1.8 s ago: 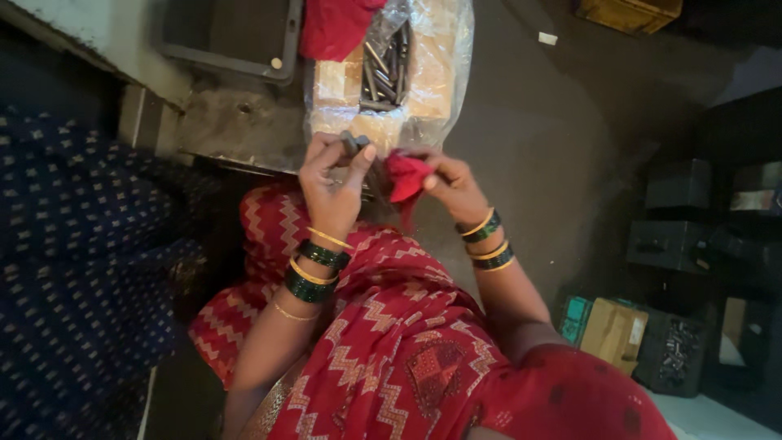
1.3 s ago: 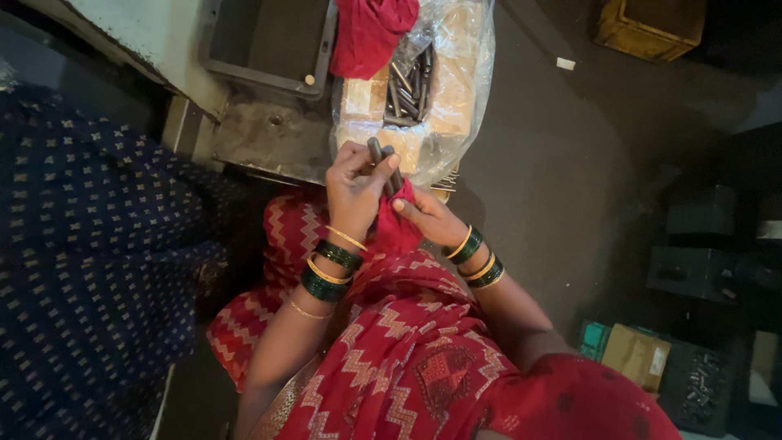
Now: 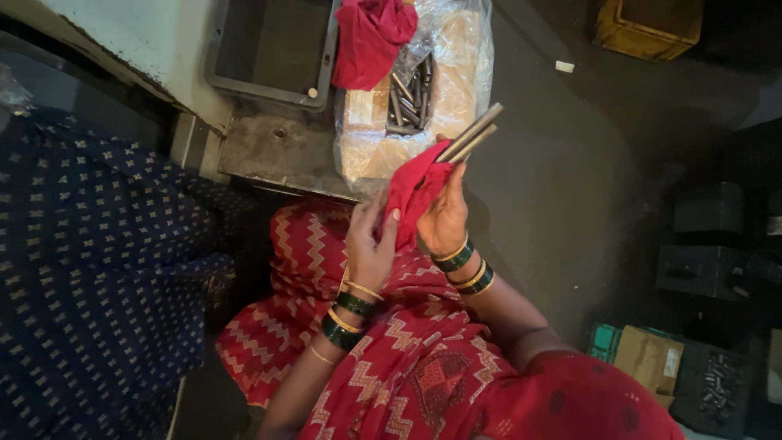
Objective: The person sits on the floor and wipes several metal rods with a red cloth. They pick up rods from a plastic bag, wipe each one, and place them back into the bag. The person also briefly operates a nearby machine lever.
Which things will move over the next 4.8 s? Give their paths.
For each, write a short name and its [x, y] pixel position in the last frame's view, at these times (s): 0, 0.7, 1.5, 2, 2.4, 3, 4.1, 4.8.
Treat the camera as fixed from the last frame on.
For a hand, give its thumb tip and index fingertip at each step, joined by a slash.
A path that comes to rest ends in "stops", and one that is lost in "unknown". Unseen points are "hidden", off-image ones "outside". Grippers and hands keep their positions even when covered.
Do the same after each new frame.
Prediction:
red wiping cloth: [414, 193] [398, 182] [400, 188] [402, 180] [390, 192] [384, 199] [400, 201] [409, 177]
steel rod: [455, 145] [430, 154] [455, 140] [433, 137] [412, 161] [405, 157] [411, 186] [408, 208]
steel rod: [457, 156] [434, 163] [458, 150] [440, 148] [422, 160] [417, 160] [430, 155] [446, 154]
left hand: [395, 216]/[380, 190] [419, 231]/[405, 194] [362, 230]/[356, 216] [400, 224]/[402, 210] [402, 214]/[391, 207] [400, 220]/[400, 218] [397, 234]/[395, 244] [397, 242]/[401, 258]
right hand: [464, 168]/[441, 140] [434, 175]/[404, 173] [438, 163]/[435, 142] [443, 158]/[428, 137] [405, 187]/[406, 160] [403, 180]/[397, 151] [421, 162]/[414, 153] [430, 158]/[433, 149]

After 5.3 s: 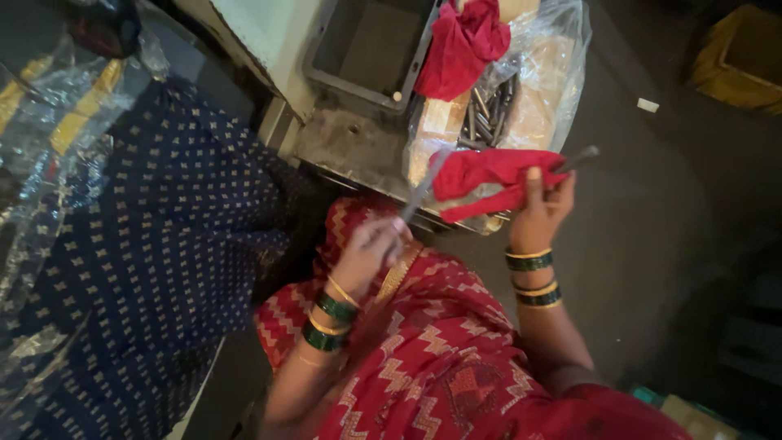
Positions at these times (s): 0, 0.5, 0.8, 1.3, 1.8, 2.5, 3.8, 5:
red wiping cloth: [495, 178] [519, 186] [510, 190] [497, 191] [488, 189] [456, 241] [444, 260] [507, 223]
steel rod: [418, 196] [323, 64] [316, 65] [289, 56] [286, 65] stops
steel rod: [562, 169] [586, 184] [571, 191] [548, 195] [529, 194] [459, 206] [431, 238] [450, 203]
left hand: [397, 225]/[407, 241] [318, 69]/[324, 91] [308, 64]/[295, 76] [303, 53]/[278, 44] [398, 103]/[390, 90] [428, 174]/[435, 162] [418, 226]/[434, 219] [368, 214]/[392, 205]
right hand: [536, 170]/[551, 158] [571, 179]/[578, 170] [562, 183]/[569, 175] [548, 183]/[552, 174] [536, 177]/[528, 165] [481, 201]/[443, 196] [431, 251]/[442, 238] [545, 186]/[524, 177]

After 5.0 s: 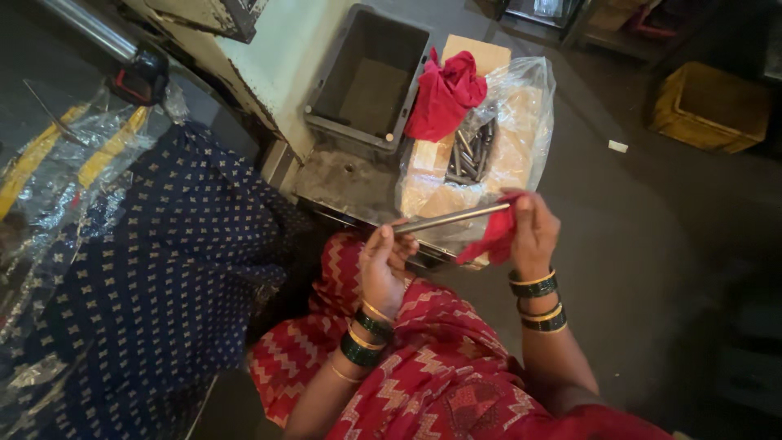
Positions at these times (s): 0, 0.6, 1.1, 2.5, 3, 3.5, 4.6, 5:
red wiping cloth: [497, 232] [440, 213] [472, 233] [478, 264] [505, 274] [527, 231] [499, 219] [495, 222]
steel rod: [450, 218] [460, 206] [495, 215] [406, 229] [457, 244] [377, 141] [322, 114] [315, 107]
left hand: [382, 229]/[402, 222] [413, 232]/[422, 217] [469, 273]/[468, 258] [372, 214]/[389, 207] [407, 238]/[420, 245] [338, 161]/[346, 156] [328, 104]/[322, 107] [325, 106]/[302, 100]
right hand: [525, 200]/[509, 196] [488, 208]/[466, 193] [534, 206]/[490, 187] [465, 253]/[454, 232] [551, 237]/[523, 236] [572, 196]/[556, 192] [524, 184]/[514, 182] [517, 185]/[507, 184]

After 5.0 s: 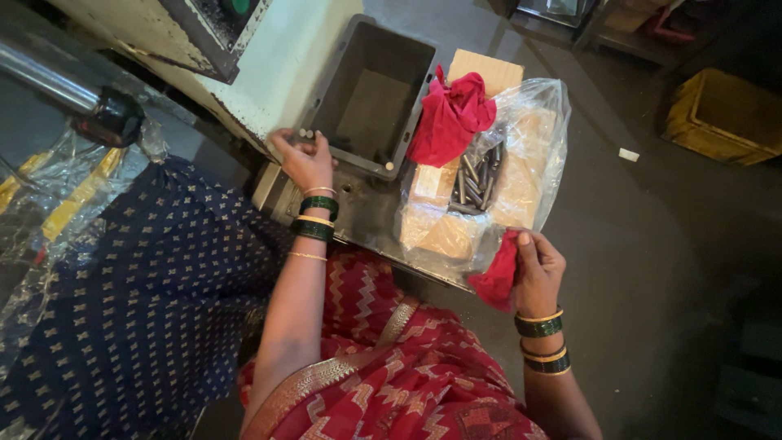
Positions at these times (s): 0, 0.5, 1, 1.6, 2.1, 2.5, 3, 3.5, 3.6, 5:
red wiping cloth: [499, 274] [497, 273] [479, 261] [447, 311] [457, 321] [497, 307] [440, 311] [470, 317] [461, 320] [455, 254]
steel rod: [390, 166] [390, 166] [382, 181] [428, 293] [406, 285] [399, 261] [479, 278] [454, 286] [443, 292] [358, 157]
left hand: [320, 135]/[295, 130] [399, 169]/[392, 157] [389, 185]/[383, 172] [439, 317]/[433, 300] [378, 301]/[372, 285] [350, 296]/[341, 283] [450, 357]/[465, 351] [433, 334]/[420, 292] [435, 333]/[427, 296] [333, 153]/[336, 143]
right hand: [524, 237]/[512, 233] [522, 238]/[511, 233] [515, 243]/[508, 226] [432, 312]/[440, 276] [427, 328]/[431, 287] [538, 267]/[493, 261] [508, 269]/[468, 256] [440, 323]/[444, 321] [434, 328]/[437, 322] [444, 245]/[451, 245]

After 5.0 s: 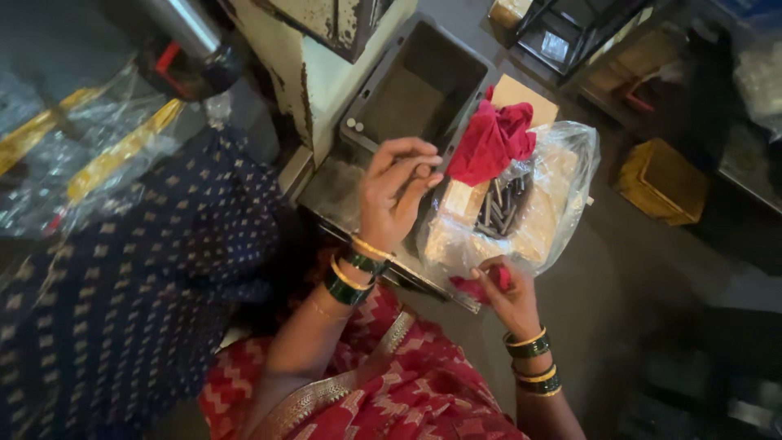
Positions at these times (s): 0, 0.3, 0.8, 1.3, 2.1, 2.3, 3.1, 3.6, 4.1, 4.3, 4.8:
red wiping cloth: [485, 282] [483, 274] [478, 274] [490, 282] [530, 299] [529, 299] [501, 275] [532, 268] [494, 292] [459, 298] [492, 304]
steel rod: [424, 172] [436, 149] [437, 179] [433, 177] [427, 175] stops
steel rod: hidden hidden hidden hidden hidden hidden [509, 230] [525, 260] [477, 284] [460, 275] [504, 285]
left hand: [427, 170]/[436, 161] [442, 147]/[439, 136] [442, 179]/[439, 173] [449, 183]/[449, 148] [434, 126]/[446, 114] [451, 115]/[447, 116] [446, 119]/[449, 90] [530, 232]/[539, 211] [485, 291]/[484, 281] [478, 284]/[477, 274] [491, 341]/[468, 264]
right hand: [475, 272]/[482, 273] [479, 259]/[484, 260] [472, 260]/[476, 260] [484, 269]/[487, 268] [533, 276]/[533, 280] [530, 277]/[530, 280] [531, 241]/[517, 228] [582, 252]/[563, 235] [496, 284]/[474, 257] [489, 276]/[458, 252] [527, 277]/[483, 258]

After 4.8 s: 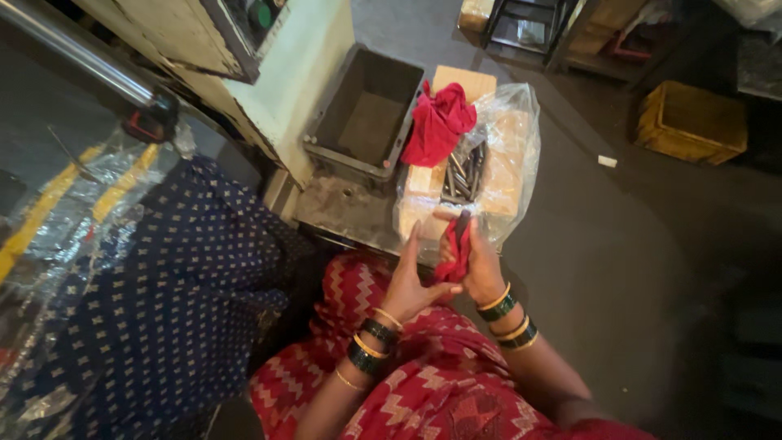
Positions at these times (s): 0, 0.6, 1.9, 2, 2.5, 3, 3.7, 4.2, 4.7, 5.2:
red wiping cloth: [455, 254] [463, 266] [416, 286] [413, 285] [419, 273] [440, 273] [442, 271] [461, 282] [462, 305] [476, 269]
steel rod: [461, 235] [475, 245] [420, 252] [417, 250] [430, 234] [461, 214] [414, 257] [384, 251] [409, 267] [371, 249]
left hand: [457, 285]/[416, 220] [456, 292]/[458, 284] [428, 303]/[429, 296] [427, 298]/[428, 291] [428, 283]/[429, 280] [430, 285]/[437, 282] [409, 252]/[427, 242] [356, 248]/[376, 243] [375, 259]/[395, 256] [342, 250]/[359, 239]
right hand: [476, 220]/[438, 216] [498, 229]/[467, 226] [412, 267]/[407, 269] [407, 270]/[398, 270] [418, 262]/[409, 261] [446, 240]/[444, 237] [427, 276]/[430, 259] [446, 269]/[439, 252] [467, 280]/[449, 276] [476, 235]/[463, 229]

